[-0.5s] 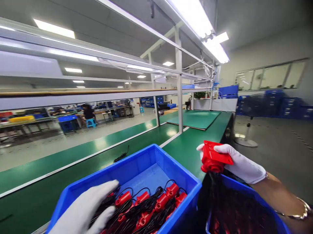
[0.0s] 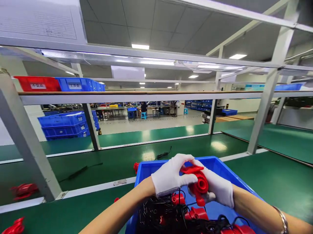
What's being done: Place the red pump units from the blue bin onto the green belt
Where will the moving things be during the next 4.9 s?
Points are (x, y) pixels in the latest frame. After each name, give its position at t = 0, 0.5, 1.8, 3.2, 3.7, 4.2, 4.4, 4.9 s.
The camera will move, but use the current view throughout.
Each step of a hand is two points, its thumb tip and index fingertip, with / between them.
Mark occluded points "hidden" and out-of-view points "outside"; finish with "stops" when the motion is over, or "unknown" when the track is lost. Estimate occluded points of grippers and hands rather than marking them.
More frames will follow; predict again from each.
red pump with black cable: (197, 181) (177, 148) (184, 162) (185, 147) (153, 133) (136, 157) stops
left hand: (198, 182)/(197, 161) (172, 146)/(186, 158) (193, 187)/(177, 157) (187, 166)/(179, 155) unknown
right hand: (189, 161)/(195, 184) (189, 161)/(189, 172) (191, 180)/(186, 177) (197, 148)/(198, 161) (159, 135)/(164, 136) (143, 157)/(147, 155) (166, 150)/(169, 150) outside

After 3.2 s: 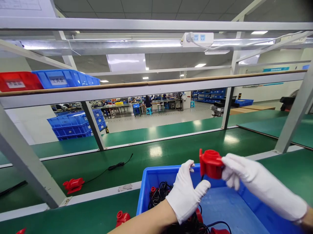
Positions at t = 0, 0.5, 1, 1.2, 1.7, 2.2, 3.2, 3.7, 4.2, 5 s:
red pump with black cable: (211, 164) (158, 136) (137, 169) (137, 169) (137, 169) (137, 169) (137, 169) (137, 169) (137, 169) (58, 183)
red pump with black cable: hidden hidden hidden hidden outside (272, 225) (198, 196) (219, 207) (209, 110) (173, 161)
right hand: (221, 156)/(223, 173) (165, 136)/(172, 136) (148, 160)/(153, 157) (175, 153)/(179, 152) outside (246, 189)/(275, 208) (209, 212)/(203, 199) (227, 231)/(210, 214) (217, 107)/(228, 109) (174, 156)/(178, 155)

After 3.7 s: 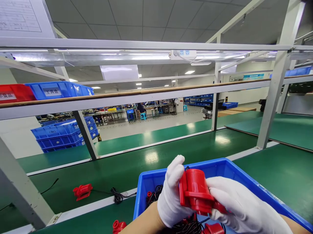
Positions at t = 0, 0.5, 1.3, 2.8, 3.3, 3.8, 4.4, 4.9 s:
red pump with black cable: (83, 191) (83, 191) (50, 193) outside outside outside hidden hidden
red pump with black cable: (197, 191) (192, 116) (167, 164) (133, 182) stops
left hand: (201, 199)/(180, 168) (200, 196)/(189, 179) (106, 198)/(102, 203) (212, 191)/(180, 157) (166, 158)/(182, 167) (176, 169)/(189, 168) (215, 230)/(194, 186) (200, 206)/(186, 171)
right hand: (210, 216)/(197, 204) (200, 112)/(210, 114) (168, 159)/(172, 158) (196, 176)/(198, 187) (199, 181)/(201, 180) (196, 197)/(193, 178) (216, 212)/(213, 217) (211, 194)/(207, 201)

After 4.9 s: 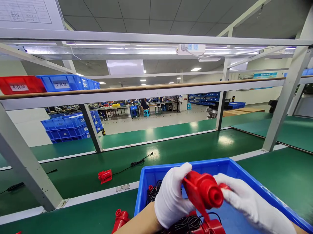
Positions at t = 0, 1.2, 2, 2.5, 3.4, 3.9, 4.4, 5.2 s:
red pump with black cable: (203, 190) (176, 152) (24, 206) stops
red pump with black cable: hidden hidden (212, 231) (202, 183) (193, 191) (204, 190) (215, 161) (215, 149)
left hand: (202, 201)/(190, 167) (186, 216)/(186, 216) (197, 217)/(189, 211) (196, 168)/(202, 172) (177, 164)/(202, 180) (218, 212)/(190, 169) (200, 181)/(203, 179) (211, 203)/(199, 175)
right hand: (214, 191)/(209, 198) (180, 148)/(182, 146) (212, 223)/(220, 225) (204, 162)/(211, 181) (201, 215)/(196, 198) (215, 207)/(209, 204) (235, 158)/(220, 174) (232, 141)/(225, 152)

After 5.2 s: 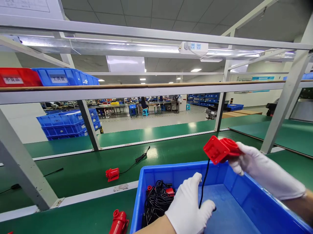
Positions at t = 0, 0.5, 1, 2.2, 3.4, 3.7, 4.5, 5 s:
red pump with black cable: (221, 150) (186, 115) (126, 165) stops
red pump with black cable: hidden hidden hidden (221, 224) (216, 193) hidden (247, 146) (211, 112)
left hand: (213, 204)/(200, 175) (204, 205)/(209, 207) (206, 193)/(205, 182) (206, 188)/(197, 174) (177, 168)/(189, 164) (217, 232)/(192, 175) (213, 205)/(204, 183) (211, 204)/(209, 199)
right hand: (235, 142)/(228, 153) (199, 115)/(206, 117) (182, 148)/(187, 148) (205, 171)/(216, 192) (205, 205)/(205, 200) (212, 198)/(213, 208) (256, 140)/(235, 142) (212, 111)/(221, 113)

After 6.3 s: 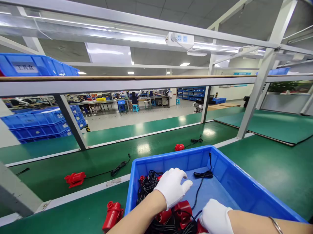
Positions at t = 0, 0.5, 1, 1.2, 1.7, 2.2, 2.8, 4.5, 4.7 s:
red pump with black cable: (202, 226) (203, 193) (182, 167) (182, 166) (180, 177) (192, 179) (209, 148) (185, 141) (180, 146)
left hand: (192, 183)/(188, 179) (193, 176)/(193, 176) (171, 155)/(186, 160) (168, 155)/(179, 152) (167, 155)/(187, 159) (205, 216)/(179, 163) (189, 166)/(191, 169) unknown
right hand: outside/(212, 230) (204, 182)/(213, 190) (187, 159)/(189, 167) (182, 174)/(181, 167) (189, 191)/(185, 174) (202, 189)/(200, 195) (229, 147)/(211, 154) (183, 139)/(185, 138) (178, 143)/(180, 141)

